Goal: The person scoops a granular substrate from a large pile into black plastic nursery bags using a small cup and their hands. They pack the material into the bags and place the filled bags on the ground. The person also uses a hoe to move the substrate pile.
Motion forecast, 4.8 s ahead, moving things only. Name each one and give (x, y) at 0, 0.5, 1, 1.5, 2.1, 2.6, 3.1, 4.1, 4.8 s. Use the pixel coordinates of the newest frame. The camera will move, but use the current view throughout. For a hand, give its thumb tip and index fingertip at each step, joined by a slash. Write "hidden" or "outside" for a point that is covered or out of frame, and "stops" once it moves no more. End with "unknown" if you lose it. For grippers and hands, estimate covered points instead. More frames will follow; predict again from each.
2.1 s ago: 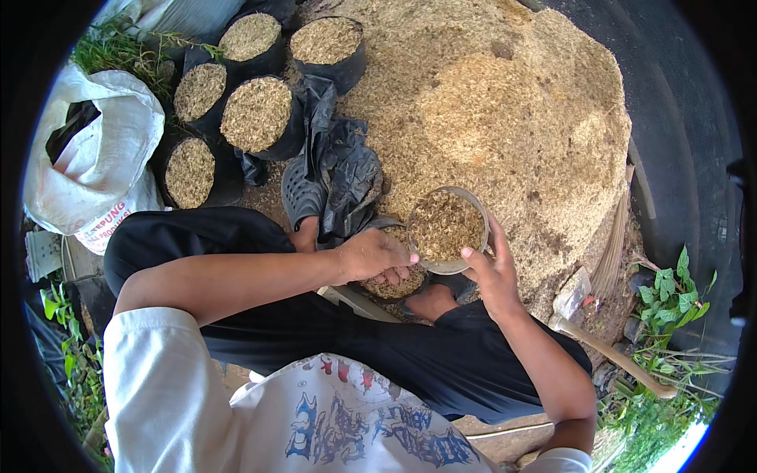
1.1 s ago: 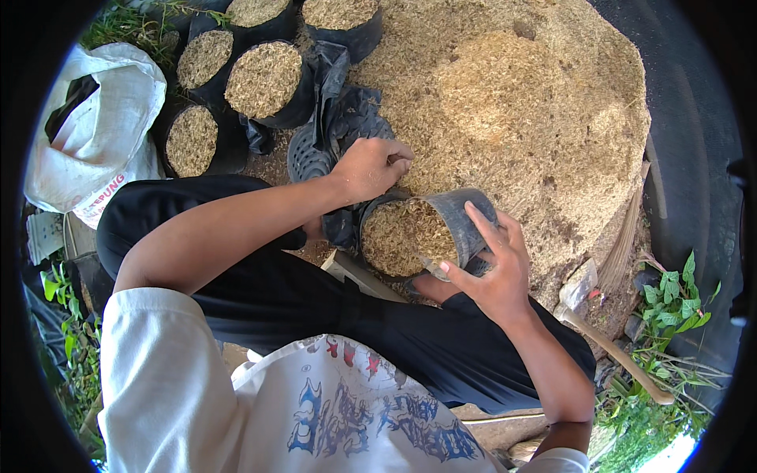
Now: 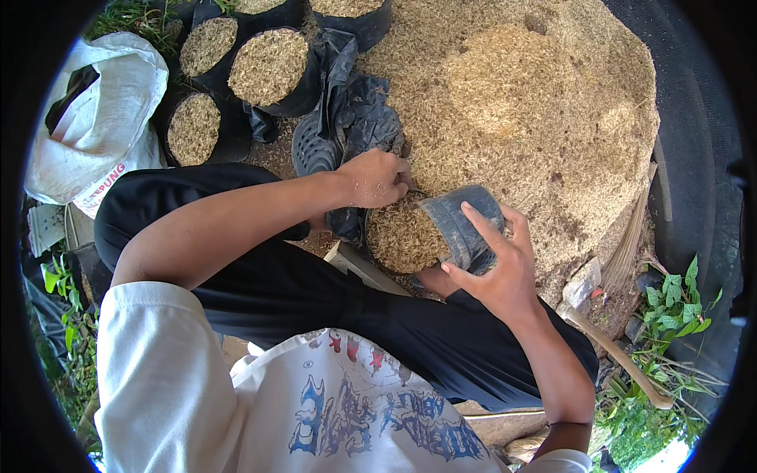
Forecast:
grey plastic cup: (464, 226) (474, 222) (474, 221) (467, 223) (466, 223) (501, 193) (500, 149) (442, 90) (445, 91)
black nursery bag of husk mix: (402, 235) (407, 234) (408, 234) (404, 236) (403, 236) (408, 232) (393, 217) (392, 215) (407, 232)
left hand: (400, 189)/(402, 182) (400, 193)/(401, 184) (396, 195)/(404, 186) (393, 194)/(404, 187) (399, 192)/(406, 186) (407, 196)/(412, 183) (455, 247)/(469, 205) (453, 249)/(467, 206) (386, 221)/(374, 201)
right hand: (453, 265)/(468, 206) (461, 263)/(476, 202) (469, 257)/(482, 198) (458, 267)/(473, 205) (457, 272)/(470, 207) (522, 208)/(530, 179) (519, 166)/(521, 151) (459, 100)/(455, 98) (434, 209)/(454, 175)

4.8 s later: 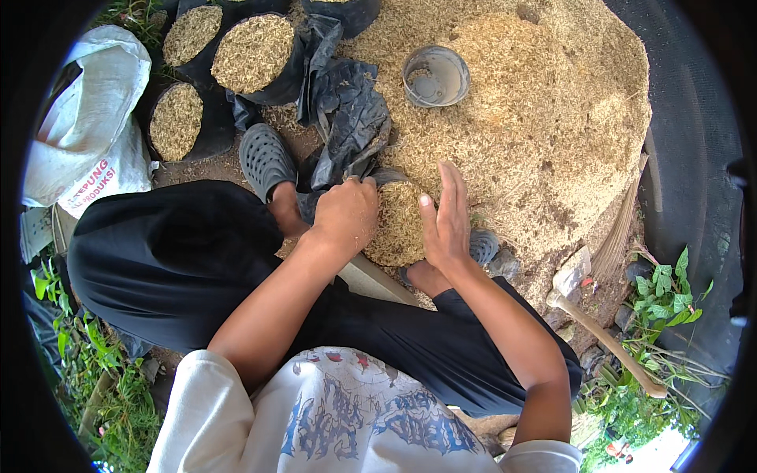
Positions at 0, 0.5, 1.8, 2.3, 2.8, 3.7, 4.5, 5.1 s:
left hand: (374, 210)/(361, 189) (365, 219)/(342, 215) (361, 221)/(341, 222) (349, 220)/(342, 223) (353, 225)/(347, 228) (348, 224)/(337, 226) (348, 217)/(335, 223) (360, 248)/(346, 254)
right hand: (423, 197)/(444, 162) (383, 189)/(400, 146) (387, 176)/(419, 138) (380, 158)/(381, 126) (378, 166)/(388, 131) (373, 175)/(382, 141) (367, 186)/(386, 145) (361, 209)/(371, 172)

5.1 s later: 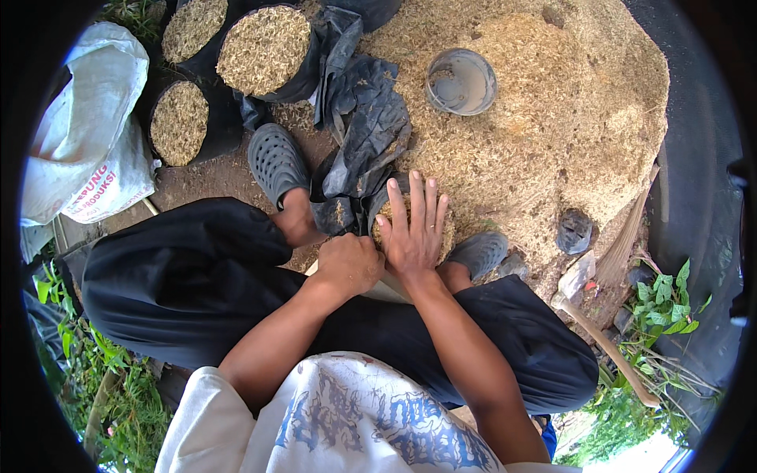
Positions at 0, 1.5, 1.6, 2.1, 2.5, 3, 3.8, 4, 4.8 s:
small worn polybag of soil: (575, 231) (575, 231) (575, 231) (575, 231) (575, 231) (564, 231) (580, 190) (589, 156) (616, 77)
left hand: (375, 256)/(361, 260) (375, 219)/(363, 215) (374, 218)/(363, 215) (387, 186)/(376, 185) (516, 151)/(518, 151) (541, 210)/(539, 214) (544, 195)/(543, 189) (574, 139)/(560, 132) (598, 60)/(588, 38)
right hand: (377, 218)/(391, 181) (395, 189)/(420, 150) (392, 187)/(417, 147) (390, 175)/(411, 136) (511, 153)/(531, 128) (575, 227)/(570, 241) (557, 212)/(581, 198) (564, 186)/(595, 176) (587, 92)/(616, 69)

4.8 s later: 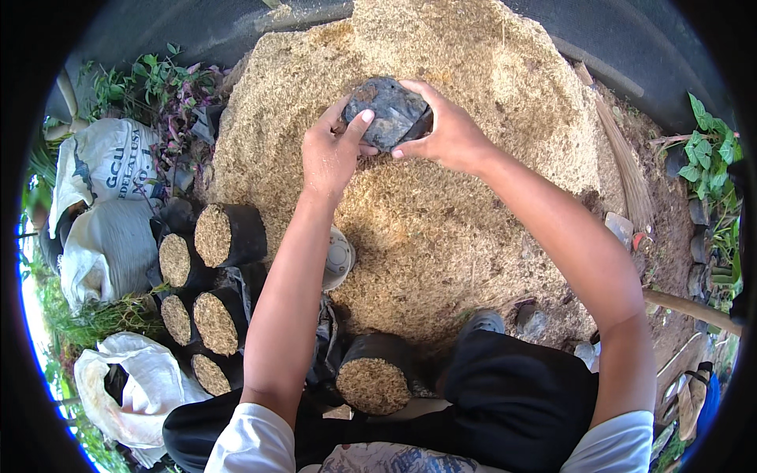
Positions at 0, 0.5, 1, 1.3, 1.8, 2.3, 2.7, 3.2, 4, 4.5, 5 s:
small worn polybag of soil: (384, 115) (380, 125) (376, 134) (372, 133) (368, 123) (371, 111) (508, 144) (580, 225) stops
left hand: (368, 115)/(353, 101) (351, 122)/(345, 111) (341, 120)/(341, 111) (335, 126)/(330, 111) (328, 119)/(319, 116) (329, 119)/(323, 108) (343, 186)/(343, 175) (413, 287)/(403, 273) (412, 255)/(383, 245) (404, 249)/(369, 240) (394, 209)/(400, 207)
right hand: (391, 159)/(399, 87) (380, 152)/(396, 112) (375, 140)/(390, 107) (382, 130)/(380, 104) (398, 111)/(388, 93) (411, 109)/(405, 92) (533, 171)/(535, 161) (558, 250)/(572, 241) (418, 227)/(449, 229) (440, 234)/(479, 210) (412, 189)/(429, 191)

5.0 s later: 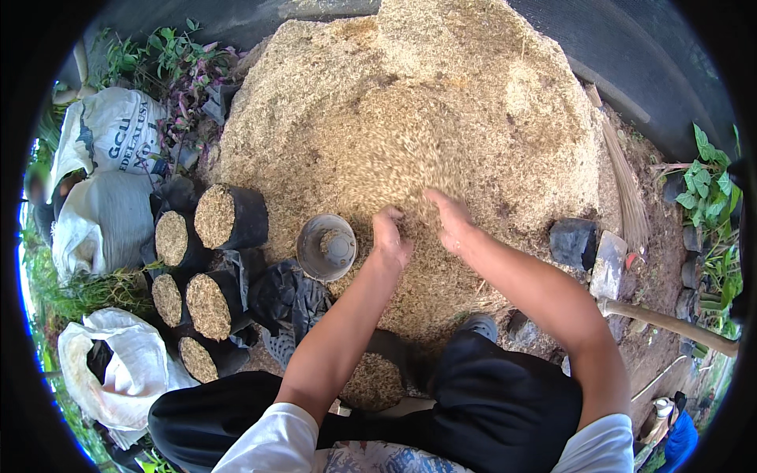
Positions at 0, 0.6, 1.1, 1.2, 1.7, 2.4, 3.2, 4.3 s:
wooden-handled hoe: (656, 319) (656, 319) (656, 319) (656, 319) (656, 319) (669, 326) (694, 355) (276, 66)
left hand: (402, 207)/(407, 205) (408, 254)/(371, 237) (411, 232)/(389, 219) (416, 244)/(405, 224) (341, 272)/(342, 272) (525, 295)/(534, 284) (507, 301)/(525, 279) unknown
right hand: (421, 189)/(435, 193) (463, 217)/(505, 193) (418, 149)/(446, 153) (419, 144)/(446, 139) (478, 225)/(480, 207) (659, 319)/(668, 321) (695, 327)/(695, 328) (274, 102)/(278, 85)

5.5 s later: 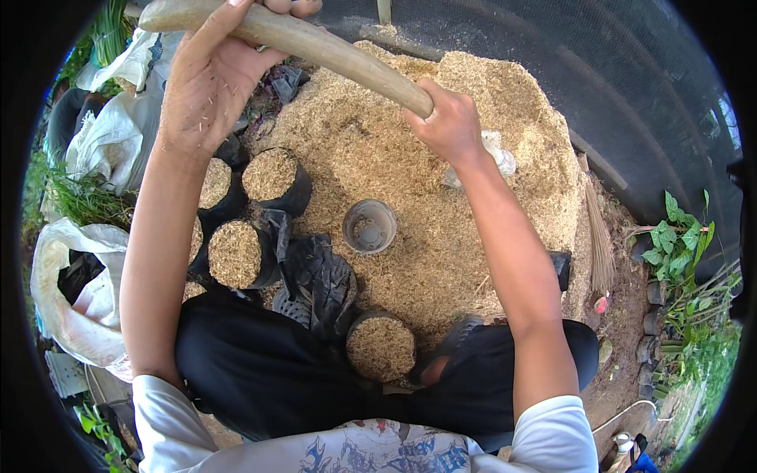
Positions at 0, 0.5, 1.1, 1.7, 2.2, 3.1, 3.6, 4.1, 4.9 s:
wooden-handled hoe: (396, 89) (379, 152) (375, 216) (395, 210) (376, 206) (380, 191) (316, 187) (335, 200) (391, 213)
left hand: outside (256, 150)/(232, 138) (254, 265)/(243, 248) (302, 253)/(284, 236) (236, 272)/(222, 250) (246, 236)/(240, 203) (153, 290)/(150, 258) (210, 257)/(211, 228) (288, 249)/(296, 212)
right hand: (405, 110)/(410, 97) (387, 167)/(396, 143) (455, 187)/(438, 195) (486, 189)/(474, 194) (460, 172)/(449, 179) (457, 175)/(447, 183) (387, 151)/(377, 159) (417, 173)/(406, 178) (474, 196)/(467, 201)

